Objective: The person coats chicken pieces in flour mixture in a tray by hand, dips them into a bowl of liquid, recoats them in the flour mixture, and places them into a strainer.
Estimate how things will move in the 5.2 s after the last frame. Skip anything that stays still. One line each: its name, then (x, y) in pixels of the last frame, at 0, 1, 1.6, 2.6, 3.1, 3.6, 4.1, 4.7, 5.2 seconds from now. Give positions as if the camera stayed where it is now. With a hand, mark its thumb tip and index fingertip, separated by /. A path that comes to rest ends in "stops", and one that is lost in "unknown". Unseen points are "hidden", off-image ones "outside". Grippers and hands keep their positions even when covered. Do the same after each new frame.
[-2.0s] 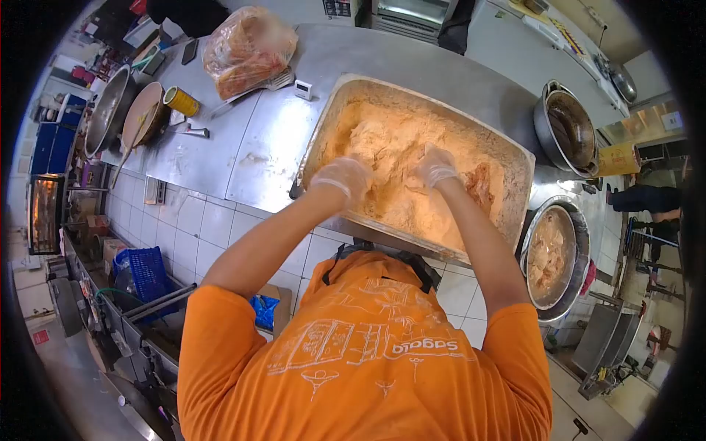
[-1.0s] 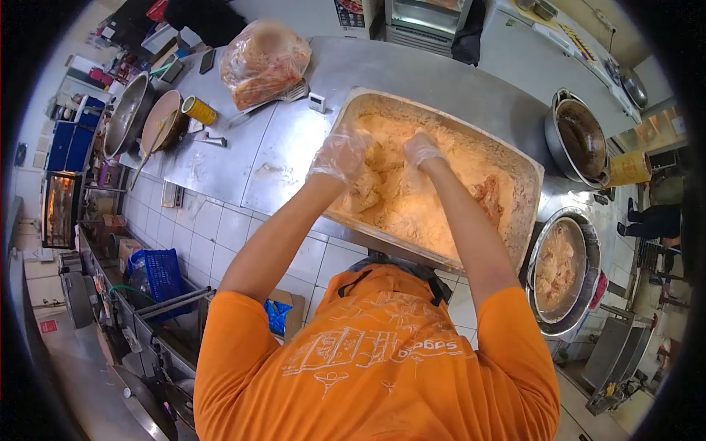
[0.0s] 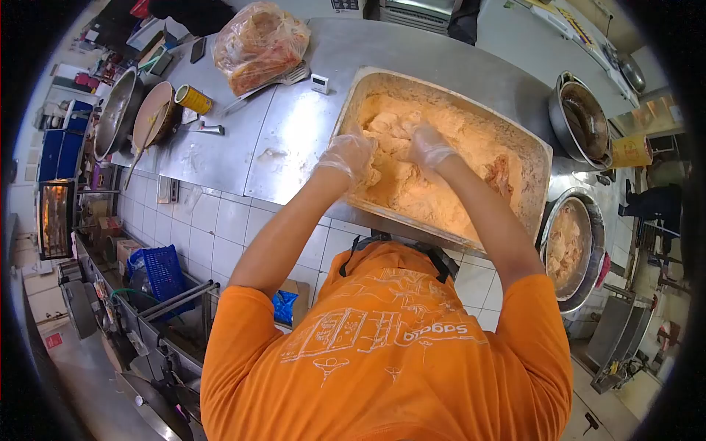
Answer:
bunch of floured chicken pieces: (362, 165) (382, 150) (417, 135) (431, 164) (440, 156) (432, 151) (440, 160) (483, 161) (576, 251)
bunch of floured chicken pieces: (413, 141) (479, 140) (482, 143) (489, 162) (502, 152) (492, 161) (603, 219) (569, 231) (602, 275)
left hand: (366, 162)/(364, 148) (385, 140)/(388, 128) (428, 137)/(430, 130) (451, 162)/(447, 152) (457, 158)/(456, 149) (446, 158)/(449, 143) (462, 163)/(457, 143) (513, 171)/(516, 145) (594, 261)/(604, 245)
right hand: (405, 149)/(403, 123) (462, 144)/(474, 138) (472, 154)/(480, 150) (481, 160)/(487, 159) (496, 158)/(494, 158) (486, 160)/(492, 152) (604, 202)/(592, 200) (575, 227)/(574, 225) (612, 257)/(611, 252)

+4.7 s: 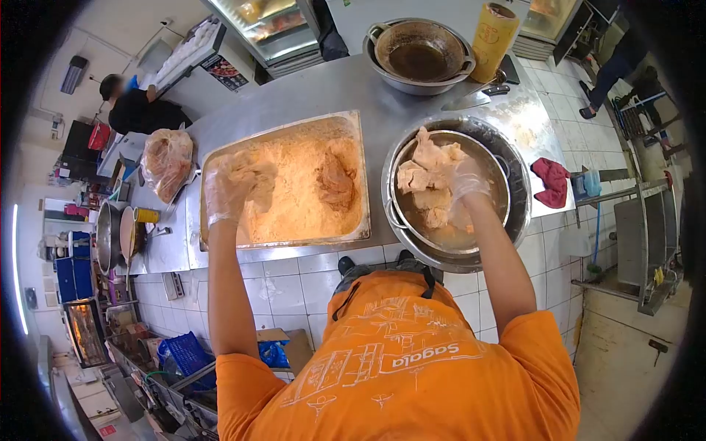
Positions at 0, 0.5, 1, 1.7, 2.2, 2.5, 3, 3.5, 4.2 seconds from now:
bunch of floured chicken pieces: (249, 180) (434, 187) (441, 198) stops
bunch of floured chicken pieces: (430, 171) (478, 192) (478, 192) hidden hidden hidden hidden hidden hidden
small floured chicken piece: (235, 185) (235, 185) (235, 185) (235, 185) (235, 185) (237, 182) (246, 184) (246, 180) (250, 193)
large chicken piece: hidden hidden hidden hidden hidden hidden (285, 212) (277, 175) (263, 192)
left hand: (251, 176)/(242, 157) (439, 184)/(443, 156) (430, 200)/(433, 187) (270, 219)/(265, 193) (256, 207)/(254, 188) (236, 205)/(235, 185) (245, 198)/(241, 178) (229, 179)/(234, 174) (246, 203)/(242, 185)
right hand: (448, 160)/(452, 159) (498, 160)/(497, 156) (510, 179)/(507, 173) (303, 187)/(309, 184) (263, 204)/(276, 201) (279, 200)/(287, 182) (283, 215)/(288, 213) (271, 177)/(275, 176) (261, 202)/(264, 187)

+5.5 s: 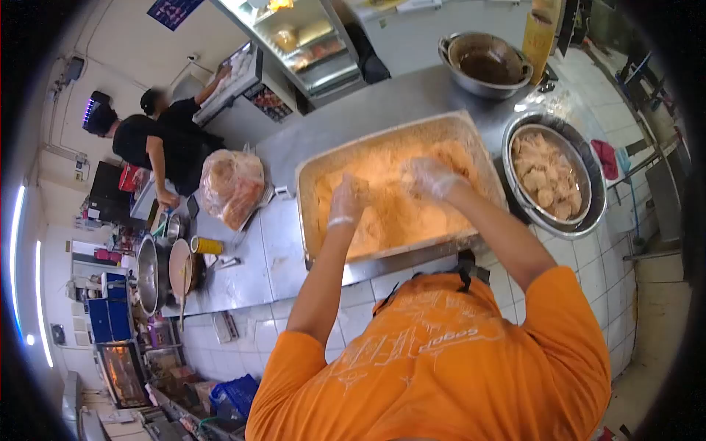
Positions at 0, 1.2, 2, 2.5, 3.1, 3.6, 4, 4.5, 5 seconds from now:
small floured chicken piece: (360, 193) (348, 201) (554, 167) (538, 190) (531, 189) (540, 183) (548, 181) stops
large chicken piece: (415, 176) (416, 167) (586, 141) (575, 132) (561, 149) (588, 137) (593, 147) (586, 150) (574, 139)
left hand: (365, 194)/(354, 184) (341, 200)/(330, 191) (551, 162)/(543, 156) (528, 182)/(524, 180) (518, 192)/(505, 193) (529, 183)/(519, 188) (534, 173)/(526, 177) stops
right hand: (409, 190)/(407, 180) (412, 163)/(416, 161) (587, 153)/(579, 141) (579, 143)/(572, 132) (557, 143)/(550, 137) (587, 136)/(581, 128) (591, 147)/(588, 138) (577, 142)/(571, 139) (578, 132)/(572, 124)

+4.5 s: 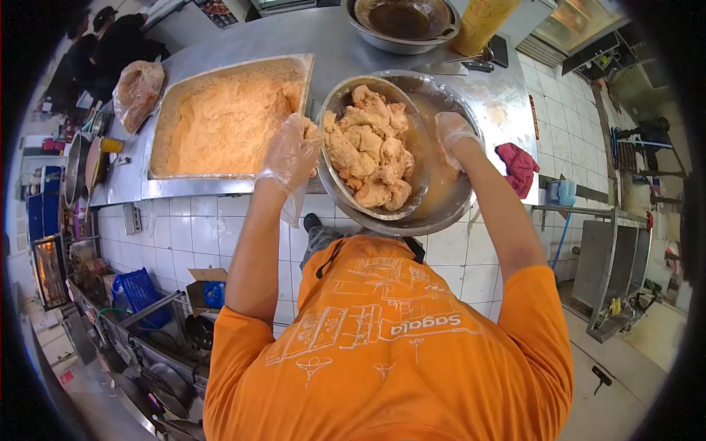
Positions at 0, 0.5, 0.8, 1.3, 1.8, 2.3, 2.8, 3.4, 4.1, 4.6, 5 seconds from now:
large chicken piece: (449, 138) (447, 119) (442, 144) (444, 148) (463, 146) (447, 160) (439, 161) (437, 172) (441, 166) (425, 114) (385, 98)
left hand: (317, 131)/(307, 133) (314, 133)/(306, 135) (315, 136)/(308, 137) (313, 134)/(306, 135) (315, 132)/(308, 138) (315, 132)/(304, 133) (316, 136)/(307, 136) (313, 133)/(307, 137) (312, 134)/(306, 134) (313, 129)/(307, 139) (251, 122)/(254, 132)
right hand: (435, 122)/(429, 116) (454, 113)/(452, 102) (441, 150)/(437, 144) (446, 150)/(448, 146) (474, 138)/(470, 136) (450, 133)/(450, 130) (433, 141)/(422, 129) (431, 154)/(427, 143) (439, 159)/(440, 149) (424, 112)/(421, 96) (369, 93)/(361, 77)

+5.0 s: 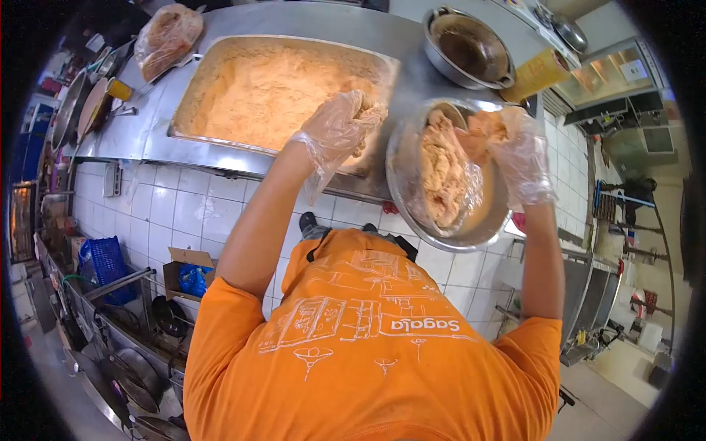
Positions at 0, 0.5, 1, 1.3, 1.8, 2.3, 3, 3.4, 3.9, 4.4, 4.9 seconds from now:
large chicken piece: (483, 135) (348, 93) (359, 99) stops
left hand: (385, 112)/(368, 122) (268, 103)/(261, 110) (421, 138)/(396, 137) (428, 138)/(411, 141) (417, 138)/(406, 144) (431, 141)/(425, 137) (424, 139)/(425, 130) (421, 141)/(424, 133) stops
right hand: (495, 133)/(492, 118) (363, 69)/(362, 57) (507, 151)/(502, 151) (472, 162)/(473, 161) (500, 156)/(501, 151) (468, 154)/(465, 154) (477, 194)/(478, 197) (478, 172)/(478, 173) (472, 206)/(472, 206) (479, 189)/(480, 188) (458, 194)/(457, 192)

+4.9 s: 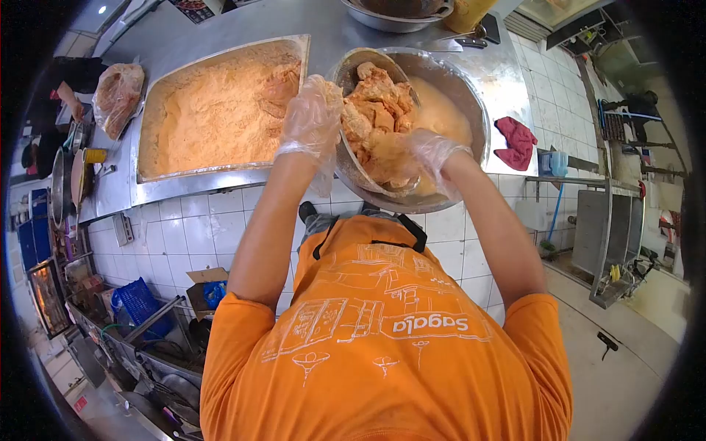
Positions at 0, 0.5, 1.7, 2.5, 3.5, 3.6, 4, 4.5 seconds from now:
left hand: (328, 109)/(332, 97) (335, 103)/(332, 98) (334, 102)/(336, 97) (334, 108)/(334, 100) (339, 97)/(329, 95) (339, 92)/(329, 95) (328, 109)/(329, 95) (327, 112)/(330, 101)
right hand: (404, 148)/(408, 146) (444, 159)/(447, 158) (430, 109)/(425, 106) (436, 119)/(431, 113) (405, 69)/(399, 56) (415, 70)/(414, 61) (438, 120)/(442, 116) (389, 86)/(386, 77)

